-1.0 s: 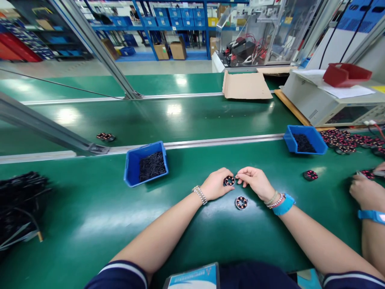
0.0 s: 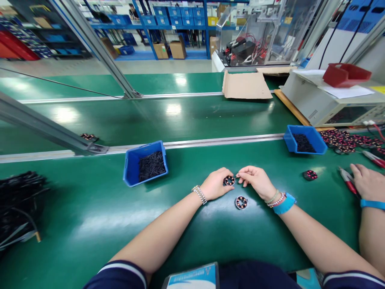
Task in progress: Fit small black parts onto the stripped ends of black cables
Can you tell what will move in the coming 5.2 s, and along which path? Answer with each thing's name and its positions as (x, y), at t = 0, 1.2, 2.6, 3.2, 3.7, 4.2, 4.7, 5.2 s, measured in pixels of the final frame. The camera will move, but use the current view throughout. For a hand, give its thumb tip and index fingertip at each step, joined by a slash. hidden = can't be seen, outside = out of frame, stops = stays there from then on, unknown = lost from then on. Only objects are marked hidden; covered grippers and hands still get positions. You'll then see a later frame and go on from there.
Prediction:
round copper-wound stator: (229, 181) (232, 179) (177, 132) stops
round red-wound stator: (310, 175) (310, 175) (310, 175) (310, 175) (249, 182) stops
left hand: (234, 189)/(234, 179) (234, 187)/(235, 179) (227, 149)/(229, 137) (259, 185)/(263, 166) (250, 191)/(250, 178) (250, 190)/(250, 178) (245, 187)/(250, 176) (246, 187)/(250, 178)
right hand: (239, 174)/(239, 175) (238, 179)/(235, 181) (288, 153)/(282, 153) (301, 140)/(299, 144) (255, 173)/(255, 174) (254, 172)/(254, 173) (256, 179)/(253, 182) (253, 180)/(248, 182)

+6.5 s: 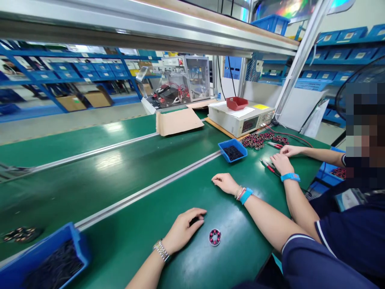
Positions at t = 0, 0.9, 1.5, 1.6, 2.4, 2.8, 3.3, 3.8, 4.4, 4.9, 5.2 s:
round red-wound stator: hidden (241, 184) (236, 187) (224, 194) (198, 212) stops
left hand: (203, 220)/(208, 214) (204, 220)/(208, 215) (203, 219)/(207, 207) (203, 220)/(205, 202) (203, 220)/(203, 206) stops
right hand: (214, 181)/(211, 182) (215, 181)/(210, 183) (232, 178)/(232, 183) (226, 179)/(225, 182) (230, 150)/(229, 151) (210, 194)/(207, 197) (204, 205)/(206, 210) (204, 207)/(205, 212) (206, 207)/(206, 211) (208, 201)/(210, 205) (208, 202)/(205, 201)

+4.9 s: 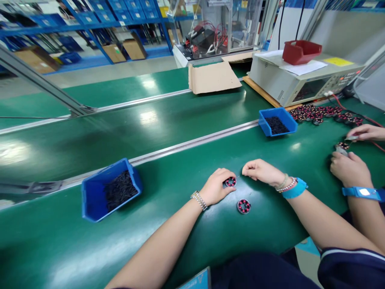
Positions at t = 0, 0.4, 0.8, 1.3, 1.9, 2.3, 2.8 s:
left hand: (238, 190)/(238, 180) (237, 189)/(239, 178) (237, 189)/(239, 178) (237, 189)/(239, 178) (236, 190)/(235, 176) (236, 189)/(234, 179) (249, 231)/(256, 201)
right hand: (243, 174)/(244, 178) (243, 174)/(239, 172) (244, 175)/(240, 170) (243, 176)/(238, 171) (242, 178)/(239, 181) (238, 178)/(235, 182) (257, 157)/(252, 156)

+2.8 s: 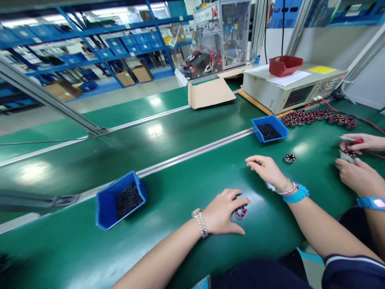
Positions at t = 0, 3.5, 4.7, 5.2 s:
bundle of black cables: hidden outside (81, 253) (90, 245)
left hand: (245, 234)/(250, 205) outside (97, 271)/(45, 247) (91, 267)/(66, 242)
right hand: (249, 163)/(245, 162) (34, 284)/(60, 255) (68, 136)/(89, 132) unknown

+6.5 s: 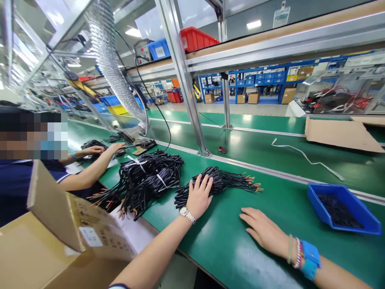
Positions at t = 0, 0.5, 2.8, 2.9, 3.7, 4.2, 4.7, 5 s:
bundle of black cables: (214, 182) (211, 182) (202, 182) (203, 182) (216, 189) (212, 186) stops
large cardboard box: (54, 245) (54, 245) outside hidden outside outside outside hidden
single black cable with stripped end: hidden hidden hidden hidden hidden (226, 225) (246, 248) (263, 241)
left hand: (211, 195)/(212, 177) (216, 197)/(213, 174) outside outside (224, 222)/(220, 208) (223, 232)/(225, 228) (250, 261)/(250, 237) (290, 214)/(288, 217)
right hand: (250, 225)/(239, 216) (220, 182)/(217, 175) (211, 191)/(210, 175) (212, 191)/(211, 175) (239, 214)/(229, 205) (240, 227)/(229, 219) (280, 233)/(273, 233) (280, 234)/(273, 227)

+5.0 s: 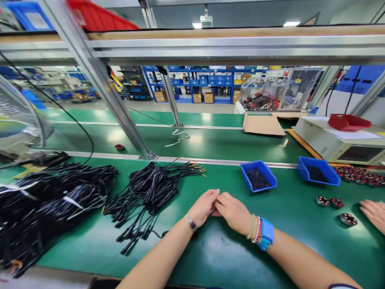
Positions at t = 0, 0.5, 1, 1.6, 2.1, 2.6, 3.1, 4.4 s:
single black cable with stripped end: (202, 221) (195, 224) (193, 227) (194, 227) (192, 226) (194, 226) stops
small black sleeve: hidden hidden hidden (247, 176) (213, 188) (220, 175) (217, 175) (215, 179)
left hand: (222, 190)/(223, 194) (216, 191)/(216, 187) (212, 186)/(215, 189) (212, 186)/(214, 188) (212, 187)/(211, 191) (210, 185)/(214, 187) (211, 186)/(214, 187) (211, 188)/(210, 190)
right hand: (214, 209)/(211, 206) (258, 178)/(259, 182) (258, 182)/(258, 182) (247, 177)/(248, 180) (215, 189)/(215, 193) (220, 176)/(221, 176) stops

